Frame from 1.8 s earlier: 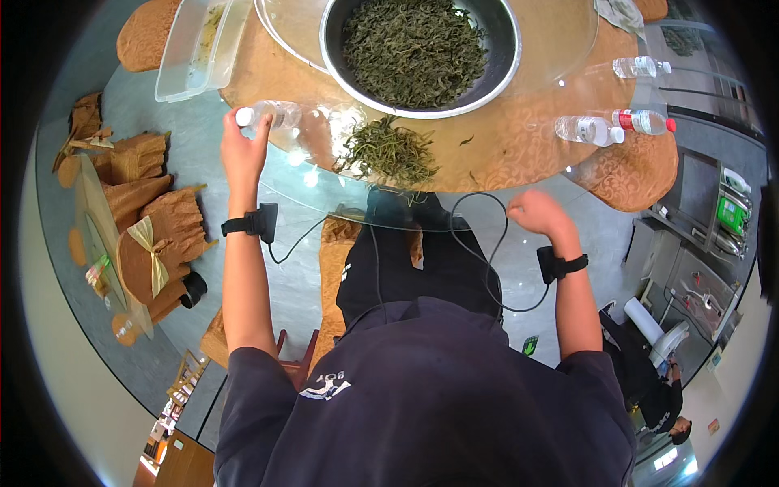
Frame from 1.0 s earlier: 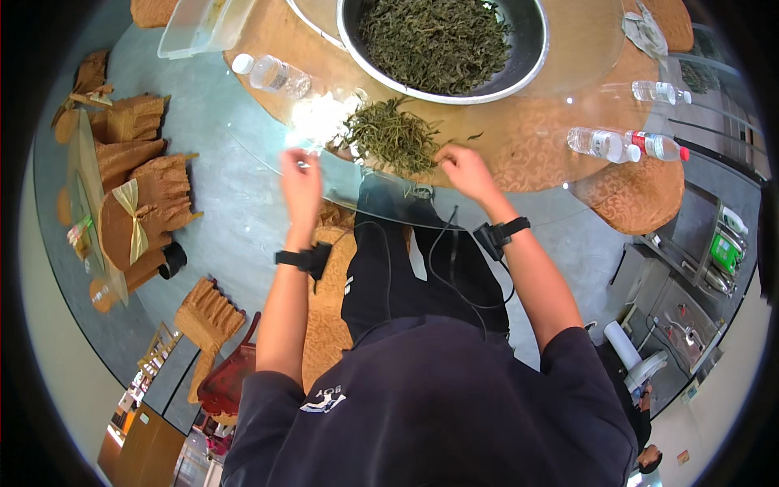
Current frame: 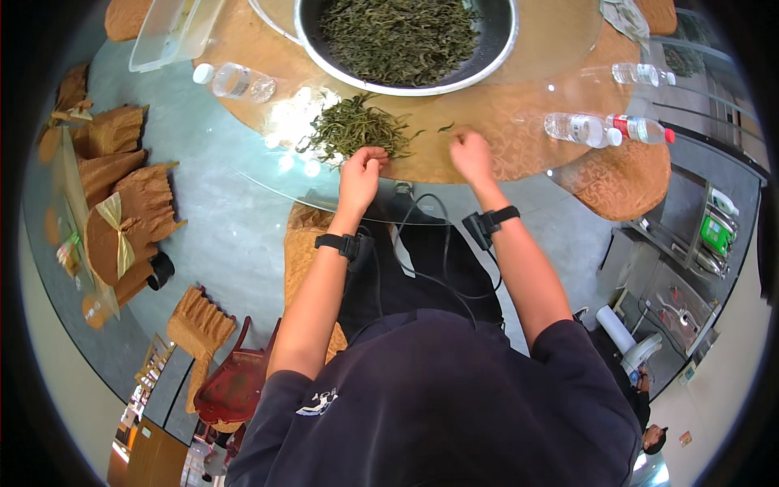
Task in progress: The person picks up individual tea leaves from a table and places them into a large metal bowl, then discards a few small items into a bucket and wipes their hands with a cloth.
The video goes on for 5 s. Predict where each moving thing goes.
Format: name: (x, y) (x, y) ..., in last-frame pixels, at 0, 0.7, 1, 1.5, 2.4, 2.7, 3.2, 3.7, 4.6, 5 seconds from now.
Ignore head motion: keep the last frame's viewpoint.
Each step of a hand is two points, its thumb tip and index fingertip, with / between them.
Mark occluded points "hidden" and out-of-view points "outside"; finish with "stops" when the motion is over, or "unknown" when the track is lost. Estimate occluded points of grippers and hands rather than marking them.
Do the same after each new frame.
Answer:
small pile of tea leaves: (358, 129) (349, 125) (344, 123) (367, 131) (317, 105) (297, 100) (277, 79) (300, 86) outside outside
left hand: (371, 159)/(382, 151) (379, 165)/(345, 119) (378, 151)/(347, 105) (383, 159)/(374, 112) (333, 121)/(334, 109) (336, 132)/(330, 100) (318, 115)/(322, 107) (310, 116)/(308, 122) (360, 25)/(349, 18) (376, 14)/(350, 24)
right hand: (455, 139)/(452, 134) (364, 159)/(369, 119) (363, 134)/(362, 101) (396, 150)/(401, 132) (411, 147)/(406, 134) (404, 148)/(405, 141) (405, 103)/(414, 97) (419, 64)/(426, 62) (434, 26)/outside (411, 27)/(437, 16)

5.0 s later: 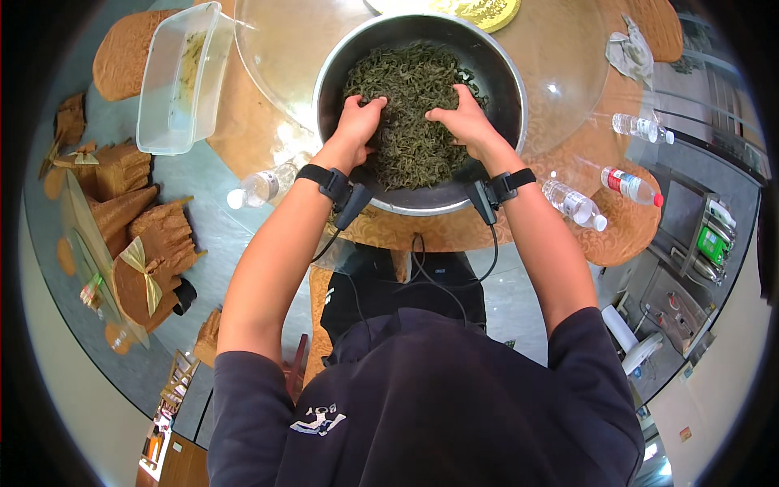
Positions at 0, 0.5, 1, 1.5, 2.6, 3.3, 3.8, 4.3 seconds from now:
large heap of dark green tea leaves: (413, 117) (419, 120) (416, 121) (423, 122) (429, 121) (426, 127) stops
left hand: (387, 98)/(360, 98) (367, 120)/(376, 121) (378, 95)/(400, 107) (390, 131)/(393, 115) (392, 109)/(369, 80) (394, 128)/(386, 91) (382, 120)/(384, 88) (386, 115)/(389, 97)
right hand: (422, 113)/(444, 86) (469, 114)/(465, 107) (425, 95)/(440, 97) (463, 117)/(461, 111) (456, 158)/(449, 148) (451, 111)/(465, 84) (432, 93)/(426, 87) (447, 91)/(447, 89)

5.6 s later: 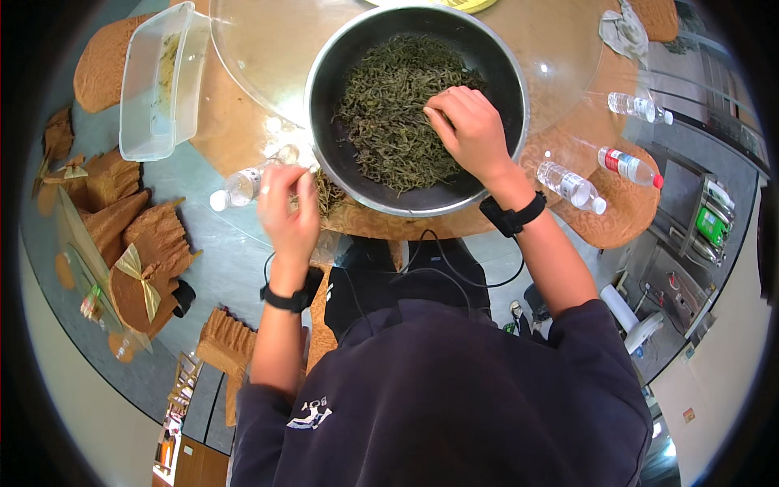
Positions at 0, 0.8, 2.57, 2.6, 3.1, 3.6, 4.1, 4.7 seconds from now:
large heap of dark green tea leaves: (405, 113) (405, 112) (393, 118) (394, 120) (385, 111) (384, 111) (387, 121) (391, 121)
left hand: (303, 173)/(305, 174) (345, 169)/(335, 147) (353, 118)/(382, 127) (353, 118)/(383, 126) (327, 124)/(335, 125) (379, 150)/(349, 77) (360, 127)/(361, 102) (370, 141)/(333, 95)
right hand: (427, 115)/(433, 112) (433, 164)/(444, 94) (415, 105)/(413, 115) (416, 106)/(412, 116) (436, 94)/(424, 100) (412, 137)/(391, 74) (418, 115)/(405, 97) (425, 108)/(435, 70)

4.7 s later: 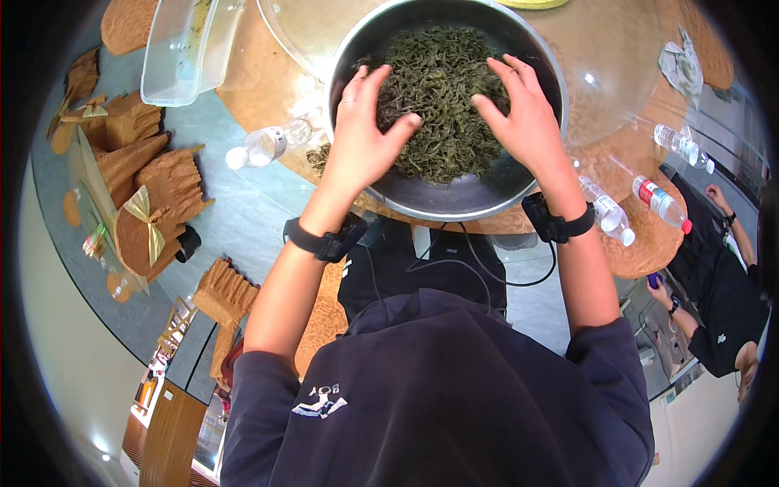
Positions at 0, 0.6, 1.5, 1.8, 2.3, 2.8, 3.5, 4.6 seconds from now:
large heap of dark green tea leaves: (437, 103) (435, 109) (445, 109) (443, 114) (431, 109) (420, 108) (416, 98) (416, 98)
left hand: (411, 119)/(380, 65) (403, 142)/(407, 110) (413, 124)/(410, 87) (389, 143)/(394, 109) (368, 121)/(359, 85) (376, 120)/(369, 95) (421, 115)/(416, 114) (392, 114)/(401, 102)
right hand: (475, 97)/(493, 60) (465, 140)/(454, 101) (462, 122)/(457, 82) (472, 141)/(466, 97) (471, 104)/(465, 93) (436, 98)/(436, 90) (433, 117)/(436, 113) (482, 124)/(488, 128)

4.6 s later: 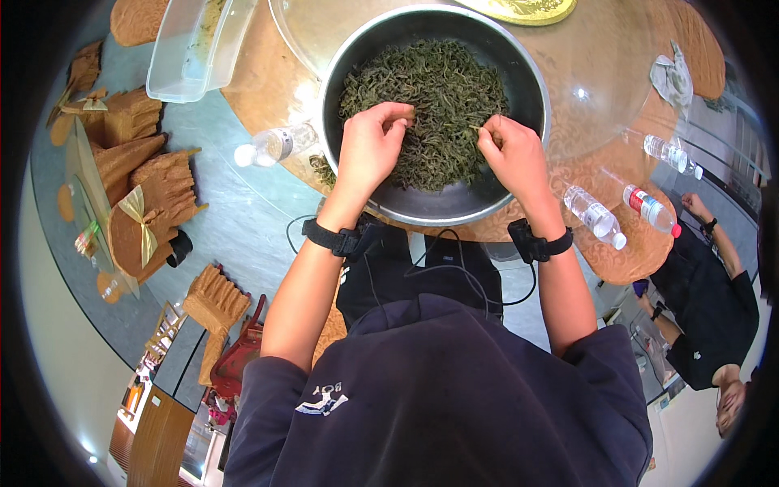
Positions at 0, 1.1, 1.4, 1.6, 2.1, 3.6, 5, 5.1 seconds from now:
large heap of dark green tea leaves: (425, 110) (425, 110) (428, 114) (432, 115) (437, 121) (443, 124) (443, 138) (440, 135)
left hand: (397, 122)/(406, 111) (375, 140)/(368, 118) (405, 126)/(358, 95) (415, 122)/(390, 105) (390, 122)/(396, 122) (437, 118)/(427, 110) (394, 123)/(426, 134) (378, 125)/(412, 131)
right hand: (482, 134)/(488, 138) (381, 224)/(395, 223) (459, 137)/(488, 90) (450, 122)/(478, 85) (482, 117)/(493, 97) (458, 137)/(465, 102) (492, 132)/(476, 124) (497, 131)/(477, 125)

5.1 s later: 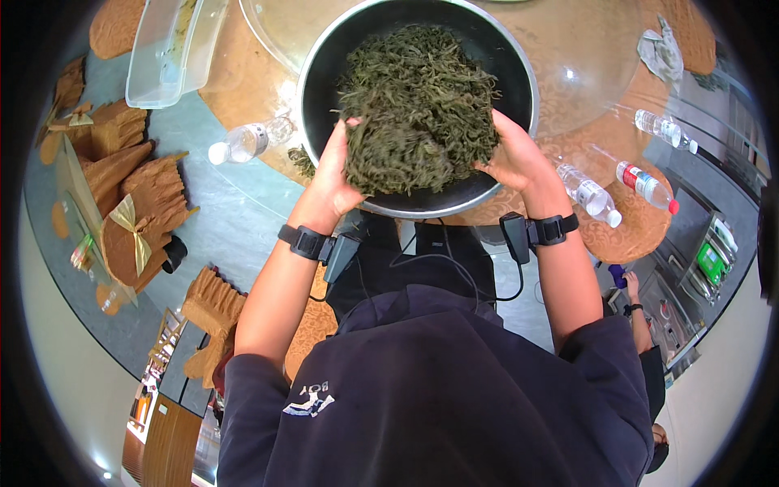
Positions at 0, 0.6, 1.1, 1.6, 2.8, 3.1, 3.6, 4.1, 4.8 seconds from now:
large heap of dark green tea leaves: (417, 117) (410, 111) (405, 103) stops
single yellowish tea leaf: hidden hidden hidden hidden hidden (387, 63) (400, 123) (415, 190) hidden
left hand: (353, 112)/(389, 115) (337, 115)/(370, 107) (318, 119)/(337, 110) (372, 138)/(369, 119) (382, 162)/(382, 145) (383, 162)/(383, 143) (396, 137)/(390, 118) (409, 195)/(404, 193) (375, 173)/(371, 173)
right hand: (478, 108)/(457, 104) (486, 109)/(473, 99) (476, 114)/(473, 89) (451, 134)/(452, 121) (391, 63)/(393, 59) (391, 66)/(393, 60) (410, 129)/(415, 121) (420, 196)/(427, 191) (416, 217)/(422, 215)

